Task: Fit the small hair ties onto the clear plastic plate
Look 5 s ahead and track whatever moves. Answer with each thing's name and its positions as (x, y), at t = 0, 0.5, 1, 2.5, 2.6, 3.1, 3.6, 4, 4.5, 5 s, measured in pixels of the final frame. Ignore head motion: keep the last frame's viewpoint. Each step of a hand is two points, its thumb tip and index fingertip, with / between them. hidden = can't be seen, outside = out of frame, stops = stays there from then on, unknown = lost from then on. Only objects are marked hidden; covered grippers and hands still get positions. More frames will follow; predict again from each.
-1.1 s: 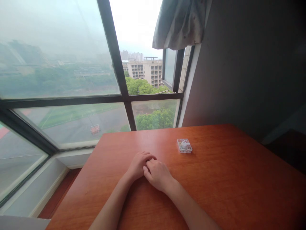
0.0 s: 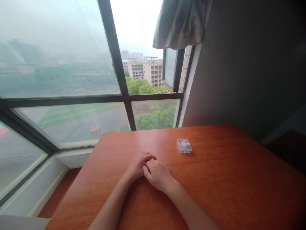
clear plastic box base: (185, 147) (185, 147) (181, 146) (156, 157) (156, 157) (154, 157) (144, 159) (122, 161) (126, 159) (133, 155)
clear plastic lid: (185, 144) (185, 144) (181, 144) (158, 156) (157, 156) (156, 156) (155, 155) (154, 155) (154, 157) (156, 155)
bunch of small colorful hair ties: hidden hidden hidden hidden hidden hidden (141, 163) (121, 166) (119, 172) (119, 172)
left hand: (149, 167)/(156, 162) (149, 166)/(156, 162) (154, 161)/(156, 162) (155, 166)/(155, 146) (157, 165)/(155, 146) (158, 167)/(157, 148) (146, 171)/(148, 150) (120, 169)/(128, 150) (127, 166)/(129, 146) (137, 159)/(135, 142)
right hand: (145, 167)/(146, 169) (145, 168)/(146, 169) (175, 145)/(176, 141) (155, 159)/(160, 145) (154, 159)/(158, 145) (153, 159)/(156, 148) (152, 158)/(153, 150) (150, 160)/(153, 150) (149, 162)/(153, 151) (155, 156)/(154, 149)

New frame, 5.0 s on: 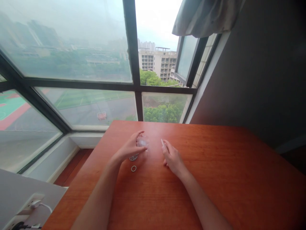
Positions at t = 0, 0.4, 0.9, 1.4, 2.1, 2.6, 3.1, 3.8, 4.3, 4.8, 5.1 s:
clear plastic lid: (164, 147) (166, 144) (159, 144) (155, 145) stops
left hand: (146, 148)/(144, 132) (147, 152)/(144, 134) (135, 150)/(137, 150) (135, 141)/(138, 140) (169, 159)/(169, 161) (169, 158)/(167, 162) (168, 158)/(167, 161) stops
right hand: (163, 148)/(162, 141) (172, 140)/(165, 142) (161, 150)/(160, 149) (166, 154)/(160, 151) (172, 151)/(168, 153) stops

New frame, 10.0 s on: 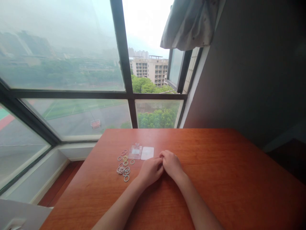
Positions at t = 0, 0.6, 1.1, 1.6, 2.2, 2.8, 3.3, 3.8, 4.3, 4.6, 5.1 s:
clear plastic box base: (135, 152) (135, 152) (135, 152) (135, 152) (135, 152) (135, 152) (135, 152) (135, 152) (135, 152) (135, 152) (148, 155)
clear plastic lid: (148, 153) (148, 153) (148, 153) (148, 153) (148, 153) (148, 153) (148, 153) (148, 153) (148, 153) (148, 153) (160, 153)
bunch of small colorful hair ties: (124, 165) (124, 165) (124, 165) (124, 165) (124, 165) (124, 165) (124, 165) (124, 165) (124, 165) (124, 167) (128, 174)
left hand: (162, 166)/(161, 170) (162, 166)/(161, 169) (162, 166)/(161, 169) (162, 166)/(161, 169) (162, 166)/(162, 169) (162, 166)/(162, 170) (162, 166)/(163, 169) (162, 166)/(163, 169) (137, 147)/(139, 149) (127, 151)/(127, 150) (141, 159)/(141, 159)
right hand: (164, 157)/(160, 159) (164, 157)/(160, 159) (163, 157)/(160, 159) (164, 157)/(160, 159) (164, 157)/(160, 159) (164, 157)/(160, 159) (164, 157)/(160, 159) (164, 157)/(160, 159) (160, 156)/(157, 152) (155, 160)/(153, 156) (162, 156)/(162, 159)

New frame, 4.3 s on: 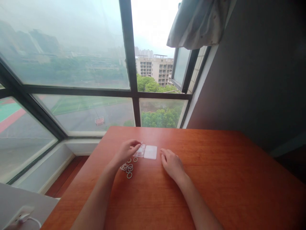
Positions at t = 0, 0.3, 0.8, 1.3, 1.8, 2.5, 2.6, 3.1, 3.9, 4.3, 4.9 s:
clear plastic box base: (140, 151) (140, 151) (151, 153) (160, 154) (160, 154) (158, 151) (158, 151) (157, 149) (157, 149) (158, 150) (155, 153)
clear plastic lid: (151, 152) (151, 152) (163, 152) (171, 151) (172, 152) (172, 151) (172, 151) (173, 152) (173, 152) (173, 152) (166, 153)
bunch of small colorful hair ties: (128, 165) (128, 164) (132, 171) (150, 162) (142, 167) (152, 169) (152, 170) (152, 172) (155, 173) stops
left hand: (141, 145)/(142, 147) (130, 148)/(130, 147) (144, 157)/(144, 157) (149, 155)/(150, 155) (134, 166)/(134, 162) (149, 158)/(149, 159) (148, 160)/(150, 160) (143, 160)/(145, 161) (144, 154)/(145, 152) (152, 151)/(154, 145) (150, 154)/(153, 151)
right hand: (163, 155)/(160, 151) (158, 159)/(156, 155) (165, 156)/(165, 158) (171, 153)/(171, 155) (169, 156)/(167, 150) (167, 154)/(166, 147) (166, 154)/(164, 148) (160, 158)/(156, 152) (158, 160)/(159, 164) (177, 152)/(179, 152) (174, 154)/(173, 153)

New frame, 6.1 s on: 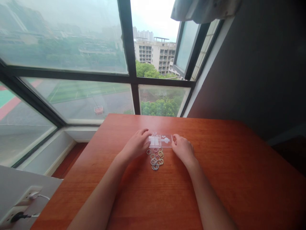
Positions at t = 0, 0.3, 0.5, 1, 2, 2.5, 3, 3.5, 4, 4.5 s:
left hand: (149, 142)/(153, 136) (150, 150)/(150, 152) (153, 162)/(153, 162) (148, 154)/(148, 158) (145, 153)/(148, 155) (146, 154)/(148, 158) (147, 152)/(147, 156) stops
right hand: (175, 142)/(173, 140) (165, 150)/(163, 152) (164, 155)/(162, 156) (166, 154)/(163, 154) (164, 150)/(162, 151) (167, 149)/(165, 150) (166, 151)/(164, 151) (167, 152)/(165, 153) (166, 153)/(165, 155) (165, 152)/(164, 152)

